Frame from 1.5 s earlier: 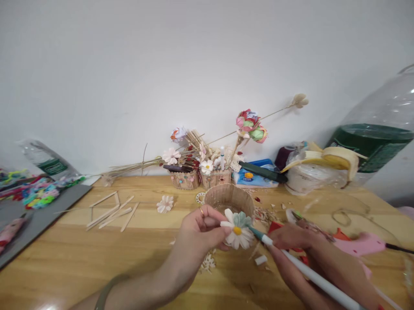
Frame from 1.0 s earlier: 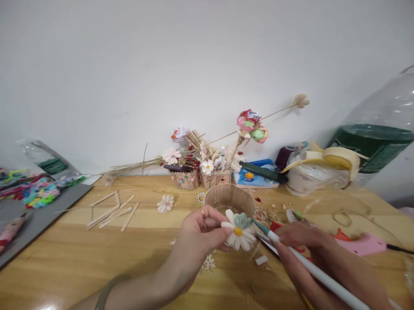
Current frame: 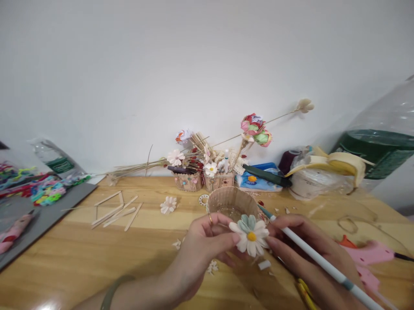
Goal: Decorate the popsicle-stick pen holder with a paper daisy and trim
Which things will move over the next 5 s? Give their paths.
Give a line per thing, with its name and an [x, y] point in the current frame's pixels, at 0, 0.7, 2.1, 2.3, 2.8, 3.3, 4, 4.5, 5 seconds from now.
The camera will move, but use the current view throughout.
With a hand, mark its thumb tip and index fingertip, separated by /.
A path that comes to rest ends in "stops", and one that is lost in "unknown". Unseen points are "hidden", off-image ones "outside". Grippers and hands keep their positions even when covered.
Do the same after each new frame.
white brush marker with teal tip: [314, 255] hidden [329, 269] [330, 270] [325, 270] [333, 268] [338, 267] [333, 273] [336, 275]
left hand: [244, 236]/[236, 231] [243, 234]/[229, 234] stops

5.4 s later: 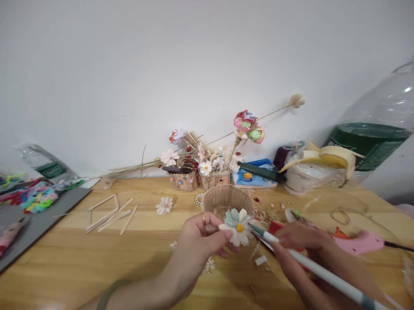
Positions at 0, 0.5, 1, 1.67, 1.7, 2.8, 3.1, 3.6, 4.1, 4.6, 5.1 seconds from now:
white brush marker with teal tip: [314, 266] [310, 272] [328, 256] [328, 259] [327, 261] [315, 266] [312, 267] [312, 265] [323, 265] [329, 264] [333, 256]
right hand: [277, 243]/[281, 250] [266, 241]/[270, 244] [273, 230]/[279, 241] stops

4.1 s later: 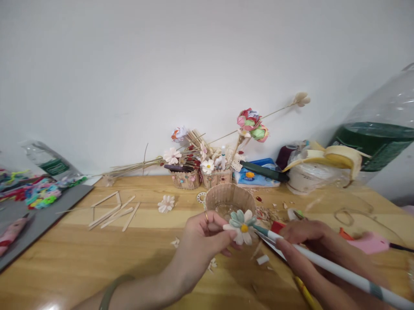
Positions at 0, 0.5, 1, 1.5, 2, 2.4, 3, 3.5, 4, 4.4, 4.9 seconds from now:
white and teal paper daisy: [244, 228] [244, 229] [245, 229] [246, 232] [246, 232] [246, 231] [248, 233] [248, 233] [249, 235] stops
white brush marker with teal tip: [330, 266] [336, 265] [340, 258] [340, 254] [338, 254] [338, 253] [338, 257] [350, 259] [358, 262] [362, 267] [360, 266]
left hand: [241, 230]/[228, 232] [240, 229]/[229, 232] [241, 229]/[229, 232] [242, 236]/[233, 234] [241, 236]/[234, 235] [241, 236]/[234, 234] [242, 236]/[234, 235] [246, 235]/[233, 233] stops
right hand: [274, 238]/[281, 248] [281, 237]/[288, 242] [287, 228]/[293, 233] [283, 231]/[285, 237] [281, 234]/[283, 236] [282, 232]/[284, 238] [287, 232]/[289, 239] [294, 233]/[296, 239] [298, 234]/[302, 244] [298, 233]/[302, 246] [294, 232]/[299, 246]

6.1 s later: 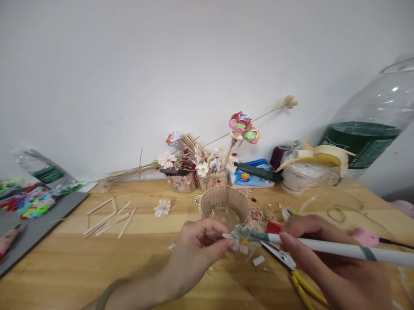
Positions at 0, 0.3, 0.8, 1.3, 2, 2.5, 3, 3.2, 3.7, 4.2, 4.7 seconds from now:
white brush marker with teal tip: [330, 247] [329, 246] [321, 241] [337, 246] [331, 251] [336, 253] [338, 251] [335, 254] [343, 246] [345, 252] [345, 258]
right hand: [280, 229]/[284, 243] [274, 229]/[280, 245] [270, 227]/[276, 244] [278, 229]/[284, 242] [276, 231]/[279, 242] [277, 231]/[281, 243] [280, 232]/[283, 244] [276, 234]/[280, 245] [285, 226]/[290, 242] [296, 231]/[299, 245] [302, 235]/[309, 249]

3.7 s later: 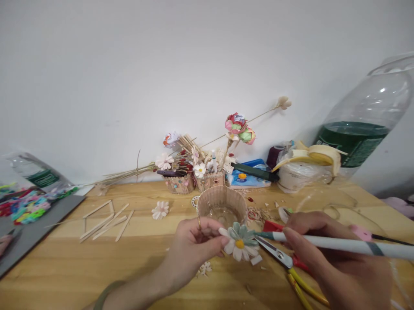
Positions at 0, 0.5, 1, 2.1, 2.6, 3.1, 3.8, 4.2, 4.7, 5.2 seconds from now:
white brush marker with teal tip: [335, 243] [337, 248] [336, 254] [339, 253] [330, 253] [328, 245] [328, 243] [327, 244] [325, 243] [323, 243]
right hand: [280, 224]/[285, 240] [290, 229]/[293, 243] [296, 233]/[303, 247] [293, 232]/[303, 249] [275, 233]/[281, 244] [274, 231]/[280, 248] [273, 225]/[282, 243] [276, 229]/[285, 248] [275, 230]/[283, 250] [273, 233]/[280, 250]

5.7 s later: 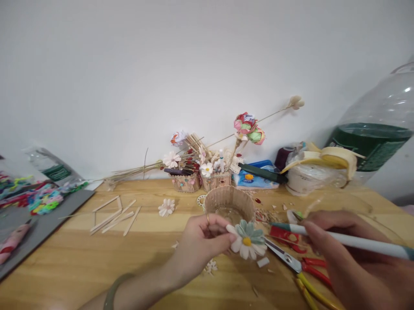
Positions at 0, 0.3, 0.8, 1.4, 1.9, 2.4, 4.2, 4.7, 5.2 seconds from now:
white and teal paper daisy: [247, 240] [245, 242] [264, 282] [268, 287] [269, 286] [266, 279] [227, 219] [232, 222] [231, 221]
white brush marker with teal tip: [346, 239] [413, 225] outside [390, 287] [354, 268] [348, 263] hidden hidden hidden
left hand: [244, 236]/[233, 234] [244, 238]/[231, 236] [262, 280]/[246, 270] [260, 280]/[251, 278] [264, 280]/[252, 277] [258, 272]/[249, 269] [227, 225]/[212, 226] [231, 230]/[215, 229] [231, 228]/[216, 229]
right hand: [301, 220]/[306, 232] [355, 195]/[348, 194] [404, 253]/[390, 249] [359, 279]/[344, 260] [334, 278]/[326, 248] [325, 262]/[312, 231] unknown

